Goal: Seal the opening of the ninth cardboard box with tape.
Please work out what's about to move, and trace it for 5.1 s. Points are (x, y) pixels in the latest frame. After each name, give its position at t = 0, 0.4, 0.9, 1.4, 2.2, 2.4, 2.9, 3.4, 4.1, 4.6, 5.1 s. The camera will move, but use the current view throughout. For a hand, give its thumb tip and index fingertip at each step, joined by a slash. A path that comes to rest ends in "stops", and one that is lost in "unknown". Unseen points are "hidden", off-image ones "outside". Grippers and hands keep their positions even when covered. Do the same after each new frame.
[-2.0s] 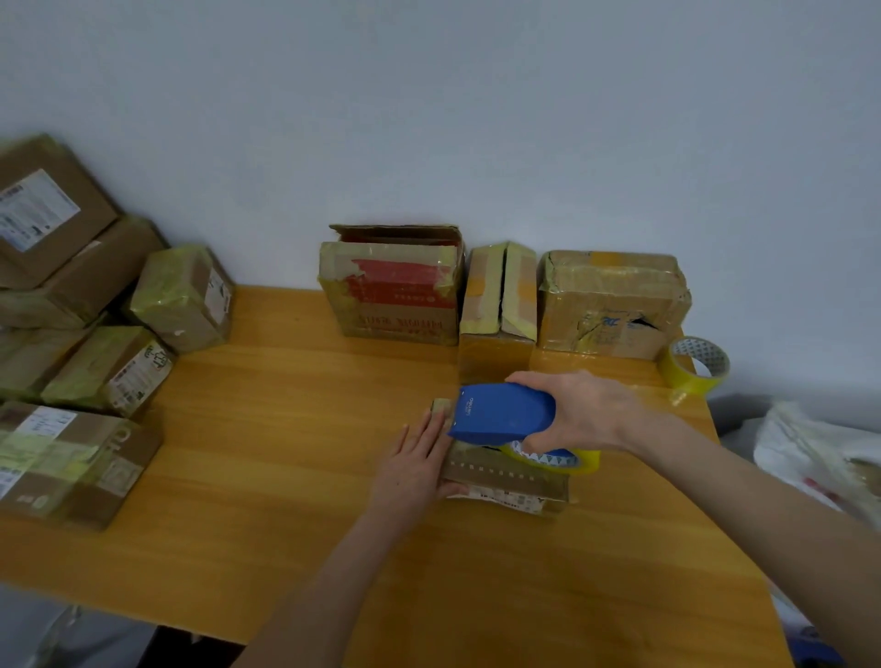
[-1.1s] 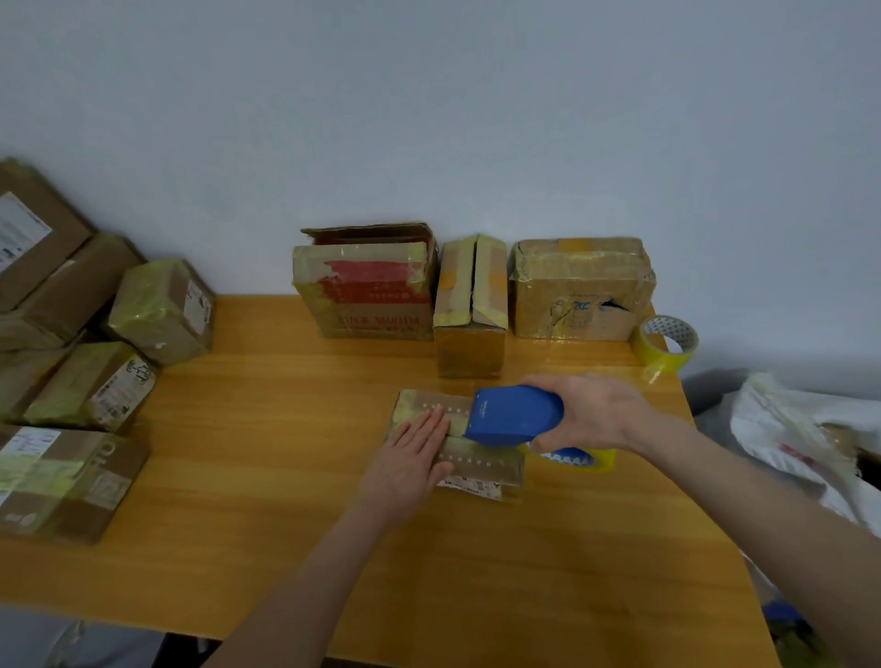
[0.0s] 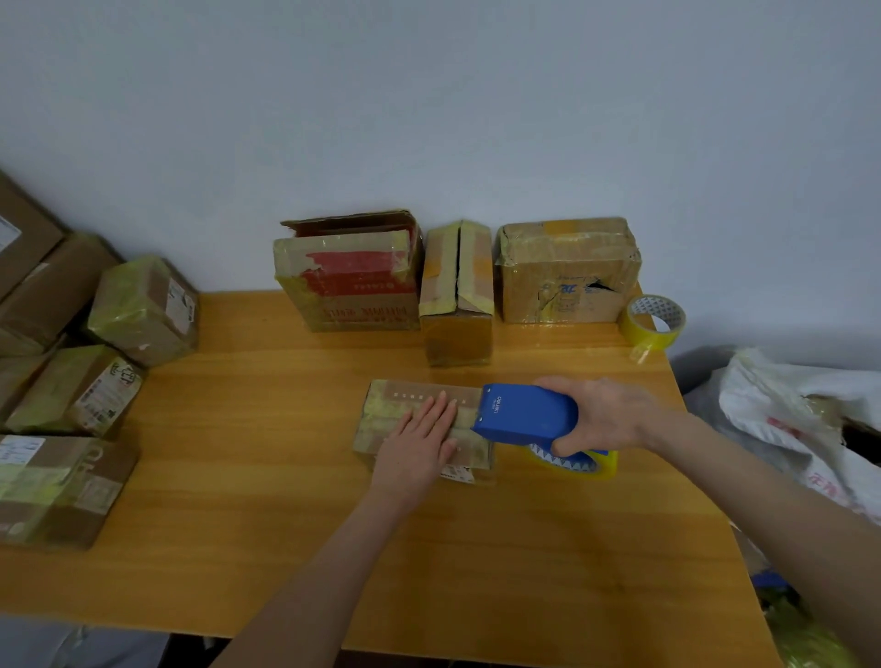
small cardboard box with white dots: (425, 431) (428, 429) (430, 428) (430, 427) (427, 427) (429, 427) (461, 414) (466, 423) (500, 405) (494, 416) (494, 416)
blue tape dispenser with yellow roll: (544, 424) (566, 440) (575, 441) (566, 449) (576, 427) (574, 414) (579, 423) (580, 397) (580, 387) (567, 378) (546, 402)
left hand: (454, 439)/(453, 395) (461, 432)/(448, 391) (489, 442)/(486, 398) (488, 440)/(485, 399) (500, 440)/(475, 396) (502, 434)/(458, 388) (509, 491)/(479, 422) (475, 493)/(464, 419) (506, 467)/(500, 398) (464, 318)/(488, 347) (464, 378)/(470, 387)
right hand: (549, 444)/(525, 384) (574, 464)/(554, 401) (591, 470)/(562, 407) (568, 467)/(549, 423) (558, 431)/(563, 397) (559, 416)/(571, 388) (575, 413)/(587, 403) (567, 401)/(584, 375) (566, 396)/(584, 362) (594, 422)/(561, 352) (555, 439)/(531, 358)

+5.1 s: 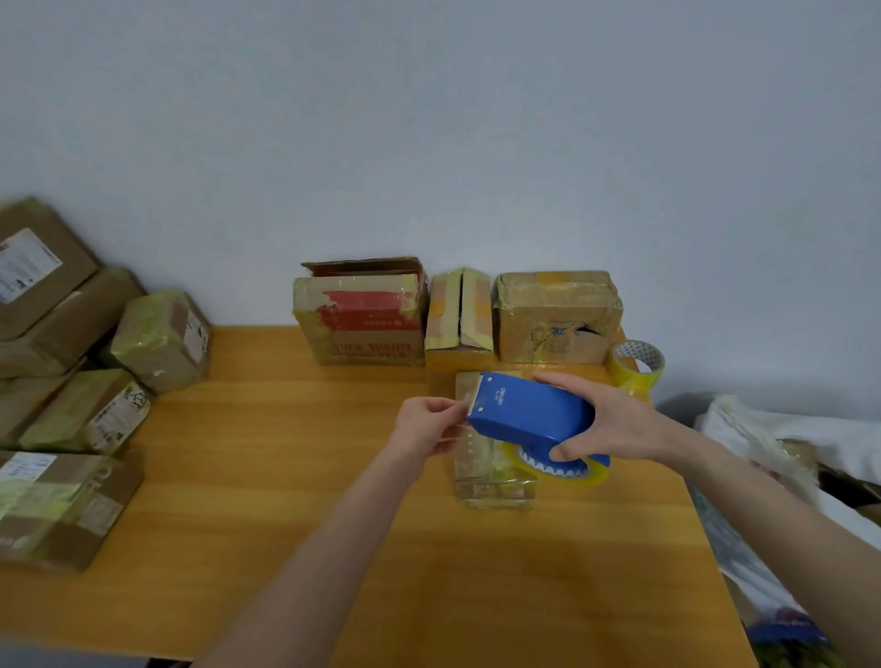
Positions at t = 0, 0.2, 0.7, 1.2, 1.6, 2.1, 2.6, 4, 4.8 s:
small cardboard box with white dots: (493, 443) (493, 443) (493, 443) (493, 443) (493, 443) (469, 434) (471, 434) (476, 436) (467, 432)
blue tape dispenser with yellow roll: (541, 423) (542, 441) (612, 475) (590, 481) (577, 489) (549, 489) (579, 497) (579, 471) (591, 478)
left hand: (467, 403)/(472, 411) (467, 423)/(468, 433) (429, 464)/(432, 482) (436, 465)/(440, 487) (430, 477)/(409, 461) (450, 468)/(440, 436) (470, 509)/(480, 446) (482, 513)/(491, 450) (455, 477)/(425, 445)
right hand: (549, 455)/(528, 384) (543, 461)/(521, 390) (621, 500)/(590, 433) (600, 504)/(571, 447) (587, 511)/(562, 450) (551, 517)/(529, 446) (592, 521)/(557, 446) (575, 452)/(586, 441) (471, 484)/(506, 437)

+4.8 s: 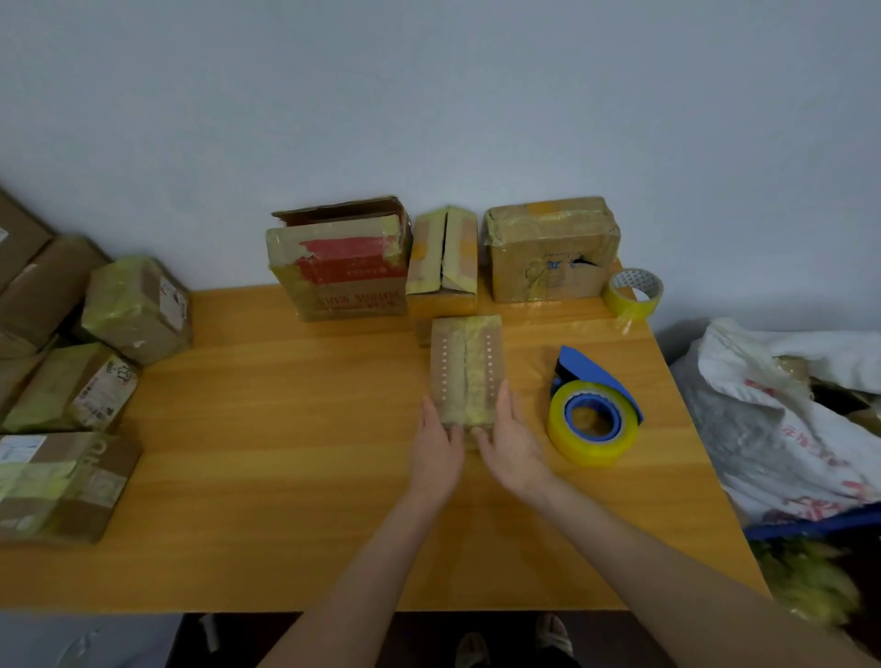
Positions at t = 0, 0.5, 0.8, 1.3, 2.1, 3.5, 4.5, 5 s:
blue tape dispenser with yellow roll: (593, 409) (593, 409) (593, 409) (593, 409) (593, 409) (589, 410) (566, 417) (521, 354)
left hand: (458, 420)/(425, 392) (441, 422)/(424, 421) (443, 427)/(422, 412) (462, 434)/(423, 380) (463, 415)/(426, 381) (485, 439)/(483, 384) (462, 432)/(477, 385) (443, 328)/(455, 354)
right hand: (474, 425)/(507, 376) (491, 422)/(516, 386) (499, 427)/(506, 381) (477, 427)/(495, 383) (475, 452)/(483, 390) (548, 383)/(569, 359) (545, 410)/(568, 392) (538, 393)/(513, 329)

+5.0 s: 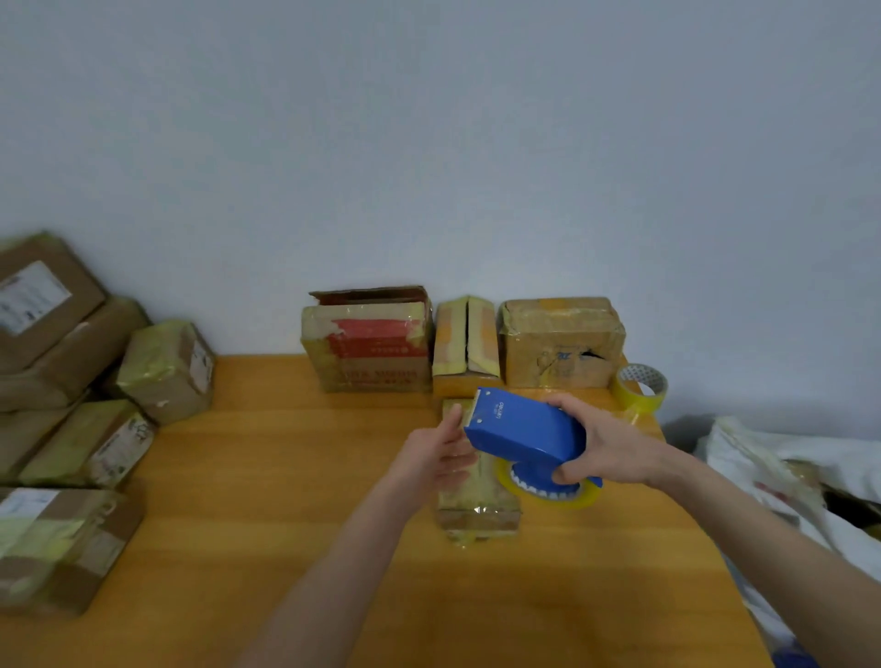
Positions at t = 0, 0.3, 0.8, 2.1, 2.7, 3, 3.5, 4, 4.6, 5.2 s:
blue tape dispenser with yellow roll: (537, 442) (516, 459) (583, 492) (578, 519) (591, 517) (609, 519) (572, 521) (628, 542) (577, 498) (601, 497)
left hand: (464, 412)/(473, 437) (446, 441)/(453, 451) (397, 489)/(399, 505) (442, 505)/(445, 477) (493, 548)/(509, 483) (492, 553)/(508, 482) (493, 553)/(513, 484) (489, 551)/(511, 483) (476, 511)/(471, 466) (465, 499)/(445, 488)
right hand: (555, 482)/(530, 417) (521, 498)/(512, 430) (594, 521)/(569, 466) (586, 542)/(568, 486) (612, 543)/(582, 481) (633, 539)/(598, 489) (584, 534)/(572, 503) (638, 560)/(613, 520) (590, 468)/(601, 494) (493, 496)/(517, 488)

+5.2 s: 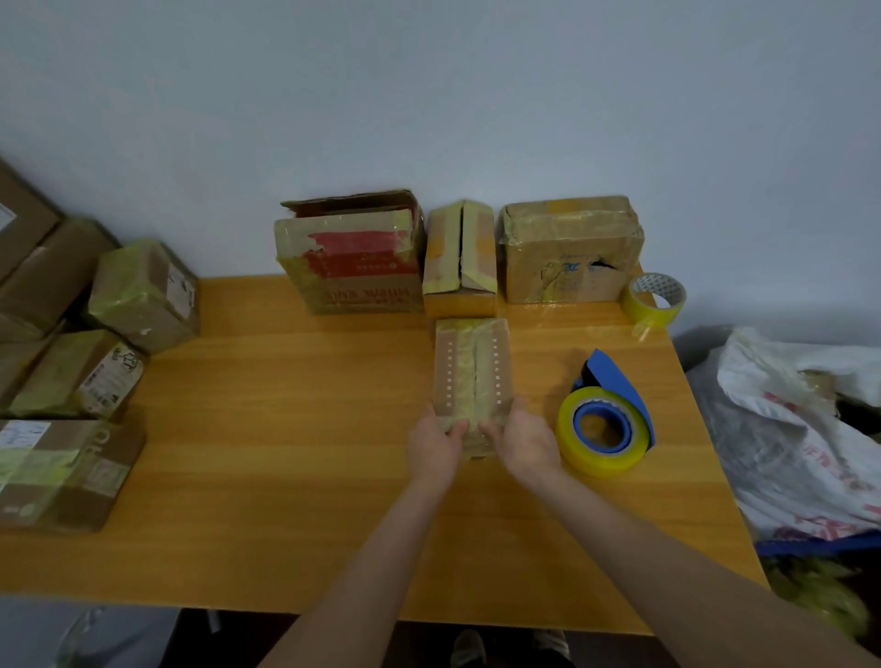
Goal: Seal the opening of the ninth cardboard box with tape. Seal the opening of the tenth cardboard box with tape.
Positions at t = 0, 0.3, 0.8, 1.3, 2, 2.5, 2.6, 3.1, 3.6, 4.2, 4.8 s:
small cardboard box with white dots: (472, 384) (473, 386) (475, 386) (474, 384) (474, 385) (426, 381) (401, 374) (248, 345) (173, 359) (139, 361) (138, 363)
left hand: (460, 420)/(440, 409) (431, 418)/(427, 406) (446, 437)/(436, 425) (476, 445)/(431, 382) (414, 416)/(420, 399) (403, 407)/(387, 419) (376, 400)/(361, 414) (203, 366)/(193, 368) (114, 366)/(110, 361) (105, 360)/(107, 334) (237, 290)/(238, 266)
right hand: (488, 418)/(515, 408) (509, 412)/(507, 407) (508, 432)/(509, 394) (488, 438)/(506, 406) (496, 407)/(524, 371) (452, 440)/(469, 410) (426, 428)/(445, 405) (254, 388)/(280, 371) (159, 390)/(192, 359) (130, 376)/(170, 341) (289, 295)/(325, 266)

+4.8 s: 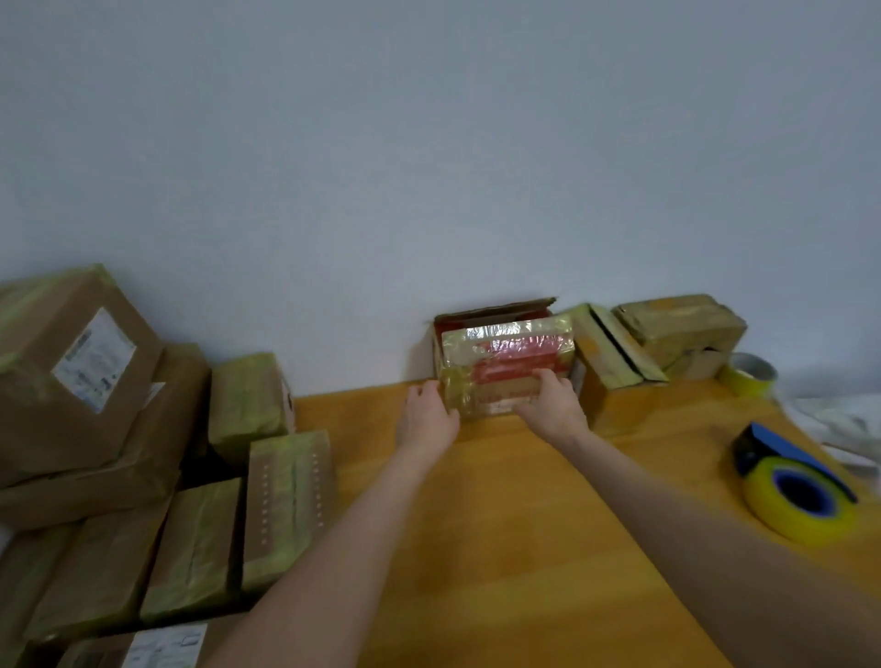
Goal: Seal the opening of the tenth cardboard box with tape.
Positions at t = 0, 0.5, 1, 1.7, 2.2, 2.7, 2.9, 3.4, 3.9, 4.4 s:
blue tape dispenser with yellow roll: (796, 485) (796, 485) (796, 485) (796, 485) (796, 485) (796, 485) (796, 485) (792, 485) (799, 480) (833, 387)
cardboard box with red print: (505, 359) (499, 362) (534, 448) (692, 489) (697, 495) (681, 492) (679, 490) (681, 492) (686, 492) (692, 492)
left hand: (452, 405)/(435, 379) (489, 364)/(455, 356) (486, 409)/(457, 405) (677, 471)/(653, 487) (756, 469)/(722, 410) (776, 491)/(720, 441) (766, 485)/(720, 438) (758, 483)/(709, 452) (767, 482)/(710, 468) (745, 486)/(701, 451)
right hand: (513, 404)/(533, 372) (555, 354)/(563, 335) (605, 387)/(601, 363) (808, 427)/(830, 456) (802, 468)/(764, 415) (793, 471)/(759, 431) (787, 468)/(754, 435) (806, 486)/(844, 492) (799, 459)/(802, 467) (866, 390)/(836, 351)

